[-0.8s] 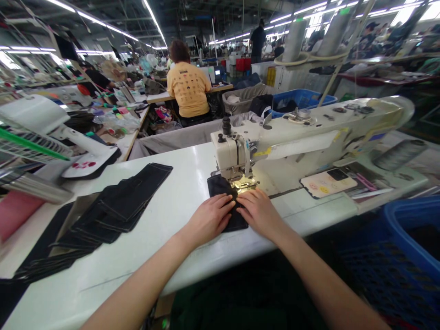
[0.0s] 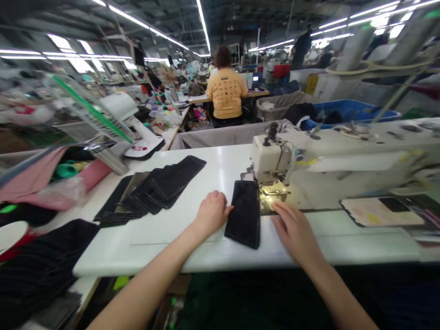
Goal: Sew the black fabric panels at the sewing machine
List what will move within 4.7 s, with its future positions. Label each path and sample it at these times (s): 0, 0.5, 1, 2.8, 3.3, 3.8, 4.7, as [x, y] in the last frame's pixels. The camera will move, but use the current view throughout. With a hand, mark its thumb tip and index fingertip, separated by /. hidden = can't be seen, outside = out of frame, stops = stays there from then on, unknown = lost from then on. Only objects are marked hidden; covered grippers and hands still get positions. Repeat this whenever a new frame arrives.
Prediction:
black stitched fabric panel: [245, 213] [244, 213] [180, 179] [178, 176] [180, 181] [173, 171] [165, 185]
left hand: [230, 205]/[224, 205] [236, 204]/[233, 205] [179, 166]/[176, 163] [177, 167]/[173, 167] [176, 175]/[172, 171] [173, 171]/[169, 169] [163, 190]/[157, 177]
right hand: [274, 217]/[270, 206] [270, 223]/[269, 209] [270, 224]/[269, 210] [272, 225]/[270, 212] [271, 226]/[270, 212] [255, 227]/[254, 214] [245, 226]/[243, 214]

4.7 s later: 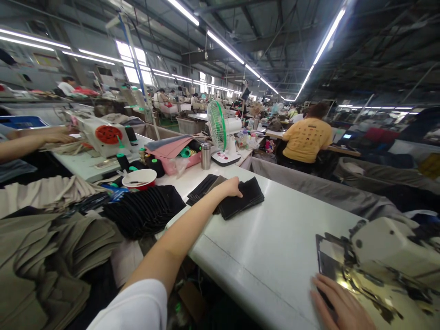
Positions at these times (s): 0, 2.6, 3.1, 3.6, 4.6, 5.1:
stack of black fabric panels: [223, 194] hidden [229, 207] [235, 212] [243, 213] [231, 208]

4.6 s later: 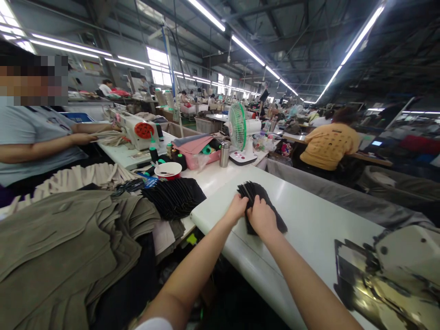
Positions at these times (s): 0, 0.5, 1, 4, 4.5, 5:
stack of black fabric panels: [261, 207] [250, 201] [197, 188] stops
left hand: [251, 198]/[249, 197] [247, 191]/[239, 187] [198, 177]/[191, 173] unknown
right hand: [252, 208]/[257, 196] [260, 221]/[263, 214] [296, 272]/[295, 258] unknown

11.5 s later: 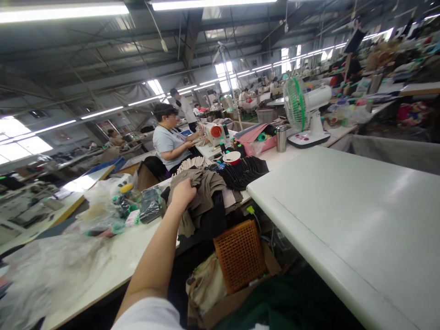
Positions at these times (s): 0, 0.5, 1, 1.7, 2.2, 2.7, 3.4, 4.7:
bundle of olive fabric pieces: [194, 191] [199, 190] [213, 189] hidden hidden hidden hidden hidden

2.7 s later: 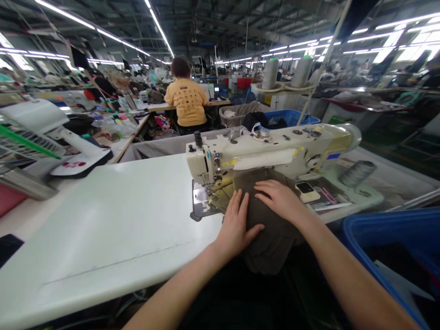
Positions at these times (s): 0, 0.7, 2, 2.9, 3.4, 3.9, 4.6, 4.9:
bundle of olive fabric pieces: [265, 218] [266, 220] [266, 200] stops
black fabric piece with olive corner: hidden hidden [270, 253] [258, 242] [258, 243] [260, 252] [223, 266] [212, 272]
phone in cream case: [307, 192] [307, 192] [307, 192] [303, 187] [312, 184] [316, 186] [321, 190] [321, 190]
left hand: [261, 227]/[250, 195] [258, 244]/[247, 207] [271, 282]/[245, 211] [248, 205]/[247, 207] [248, 206]/[249, 210] [249, 206]/[250, 210] [200, 225]/[202, 226] [178, 230]/[196, 237]
right hand: [258, 194]/[252, 190] [274, 179]/[271, 179] [275, 215]/[269, 213] [310, 184]/[310, 189] [330, 173]/[327, 178] unknown

